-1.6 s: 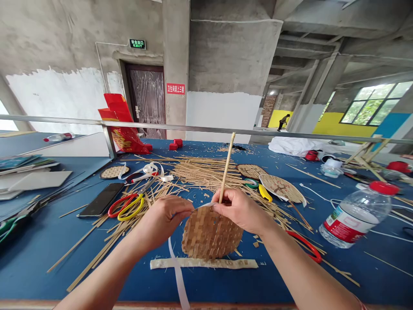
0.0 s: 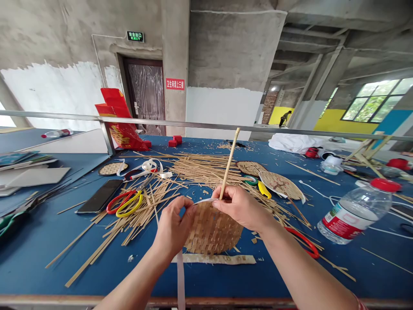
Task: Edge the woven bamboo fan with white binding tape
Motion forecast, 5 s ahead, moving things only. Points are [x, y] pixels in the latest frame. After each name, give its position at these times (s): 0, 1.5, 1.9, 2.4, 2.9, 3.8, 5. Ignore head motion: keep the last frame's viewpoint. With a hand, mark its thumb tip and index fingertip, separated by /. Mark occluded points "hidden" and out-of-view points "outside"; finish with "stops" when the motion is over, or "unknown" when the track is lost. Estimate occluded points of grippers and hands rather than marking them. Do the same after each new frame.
woven bamboo fan with stick handle: [212, 226] [220, 229] [221, 229] [219, 229] [224, 228] [223, 225] [217, 228]
white binding tape strip: [180, 258] [215, 203] [216, 203] [215, 203] [187, 265] [191, 255] [185, 257]
left hand: [193, 204]/[195, 211] [208, 208]/[209, 203] [207, 207]/[210, 203] [207, 205]/[209, 203] [211, 206]/[218, 205] [212, 203]/[215, 208] [207, 199]/[213, 205]
right hand: [214, 202]/[214, 204] [313, 210]/[284, 194] [302, 210]/[285, 196] [286, 201]/[269, 191] [236, 209]/[231, 192] [225, 204]/[223, 204] [223, 197]/[217, 198]

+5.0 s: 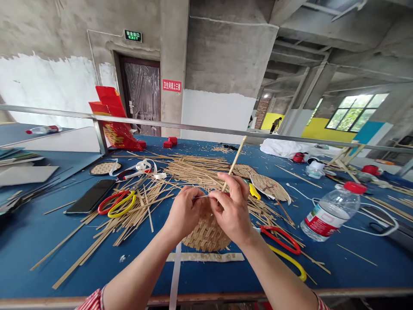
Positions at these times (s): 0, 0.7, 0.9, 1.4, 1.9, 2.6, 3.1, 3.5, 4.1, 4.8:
woven bamboo fan with stick handle: [208, 226] [212, 223] [214, 223] [214, 224] [215, 224] [215, 225] [216, 224] [217, 224] [228, 227] [219, 265]
white binding tape strip: [178, 254] [179, 252] [179, 255] [180, 255] [179, 256] [180, 250] [182, 248] [183, 247] [189, 240] [193, 244]
left hand: [200, 199]/[205, 205] [201, 200]/[205, 205] [203, 200]/[207, 207] [204, 200]/[207, 207] [202, 202]/[207, 207] [204, 201]/[208, 202] [203, 202]/[209, 201] [206, 202]/[211, 201] [214, 194]/[220, 187] [209, 209]/[212, 213]
right hand: [215, 197]/[209, 198] [225, 188]/[221, 187] [216, 189]/[216, 202] [212, 197]/[214, 205] [211, 195]/[220, 206] [211, 197]/[216, 202] [222, 201]/[222, 204] [228, 197]/[225, 189] [232, 197]/[227, 182] [227, 218]/[228, 218]

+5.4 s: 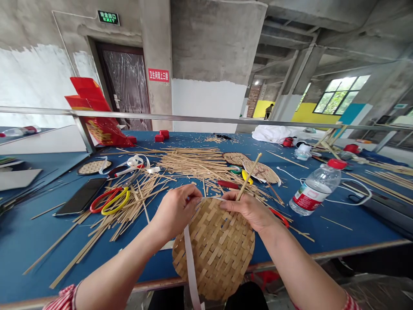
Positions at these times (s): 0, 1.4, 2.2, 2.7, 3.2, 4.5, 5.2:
woven bamboo fan with stick handle: [214, 248] [216, 253] [213, 248] [216, 247] [218, 247] [213, 243] [205, 254]
white binding tape strip: [187, 237] [185, 258] [167, 256] [167, 262] [167, 266] [192, 247] [180, 255]
left hand: [196, 199]/[201, 204] [192, 223]/[204, 217] [208, 217]/[211, 231] [206, 224]/[211, 223] [215, 213]/[213, 223] [211, 214]/[214, 217] [206, 221]/[210, 214]
right hand: [220, 205]/[222, 205] [218, 214]/[219, 214] [215, 226]/[217, 230] [214, 224]/[216, 227] [213, 223]/[216, 225] [220, 201]/[212, 208] [216, 213]/[217, 221]

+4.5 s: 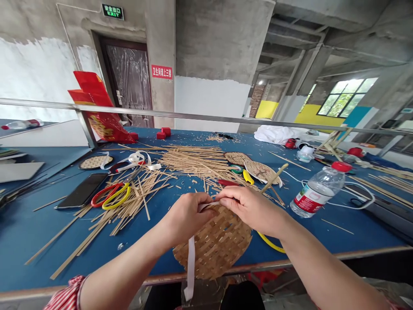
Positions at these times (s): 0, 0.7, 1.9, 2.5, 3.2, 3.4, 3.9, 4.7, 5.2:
woven bamboo fan with stick handle: [213, 240] [204, 252] [205, 268] [201, 276] [201, 276] [198, 275] [198, 273] [200, 254] [200, 257]
white binding tape strip: [192, 244] [180, 252] [181, 259] [174, 265] [170, 278] [169, 270] [165, 277] stops
left hand: [211, 212]/[215, 215] [206, 219]/[211, 212] [199, 217]/[203, 223] [193, 231]/[200, 241] [193, 230]/[200, 240] [190, 229]/[198, 240] [193, 228]/[200, 239] [197, 226]/[199, 234] [200, 224]/[202, 231]
right hand: [221, 199]/[213, 206] [216, 211]/[217, 219] [216, 216]/[219, 227] [213, 225]/[215, 238] [212, 223]/[216, 237] [211, 223]/[213, 236] [211, 221]/[213, 234] [213, 214]/[211, 227] [212, 220]/[215, 230]

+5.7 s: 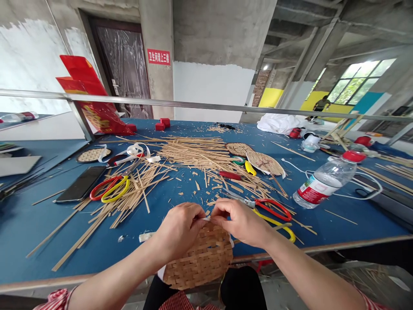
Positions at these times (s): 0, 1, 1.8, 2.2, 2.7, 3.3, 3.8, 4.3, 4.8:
woven bamboo fan with stick handle: [197, 253] [194, 265] [197, 272] [200, 280] [200, 288] stops
white binding tape strip: [161, 271] [164, 258] [166, 260] [161, 274] [160, 282] [160, 286] [161, 285] [165, 280] [163, 285]
left hand: [203, 219]/[204, 225] [199, 220]/[204, 222] [197, 221]/[196, 226] [193, 233]/[194, 240] [191, 242]/[194, 248] [201, 243]/[203, 243] [200, 234]/[203, 240] stops
right hand: [215, 218]/[215, 224] [216, 217]/[216, 225] [215, 222]/[219, 230] [215, 230]/[218, 238] [218, 235]/[216, 241] [210, 241]/[206, 242] [210, 240]/[206, 240] stops

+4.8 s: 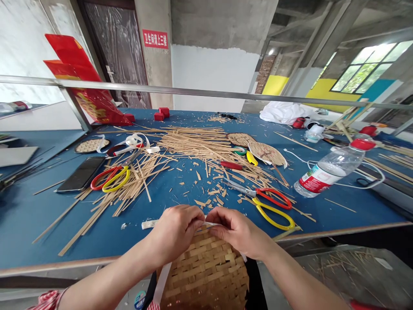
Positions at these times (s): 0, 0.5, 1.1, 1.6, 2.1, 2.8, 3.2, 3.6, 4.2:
woven bamboo fan with stick handle: [204, 271] [204, 273] [204, 275] [205, 273] [206, 274] [207, 274] [207, 277] [206, 284] [210, 291]
white binding tape strip: [166, 270] [162, 277] [159, 272] [161, 264] [162, 268] [163, 270] [164, 269] [162, 274] [164, 259]
left hand: [200, 220]/[203, 227] [198, 227]/[199, 238] [202, 234]/[204, 243] [209, 224]/[211, 230] [208, 231]/[210, 239] [208, 233]/[211, 244] [208, 242]/[211, 243] [186, 247]/[196, 238] [184, 227]/[188, 237]
right hand: [212, 229]/[207, 227] [211, 233]/[211, 230] [215, 235]/[213, 236] [217, 233]/[215, 236] [218, 226]/[217, 237] [217, 227]/[220, 238] [218, 230]/[223, 242] [217, 228]/[216, 240] [221, 234]/[209, 234]

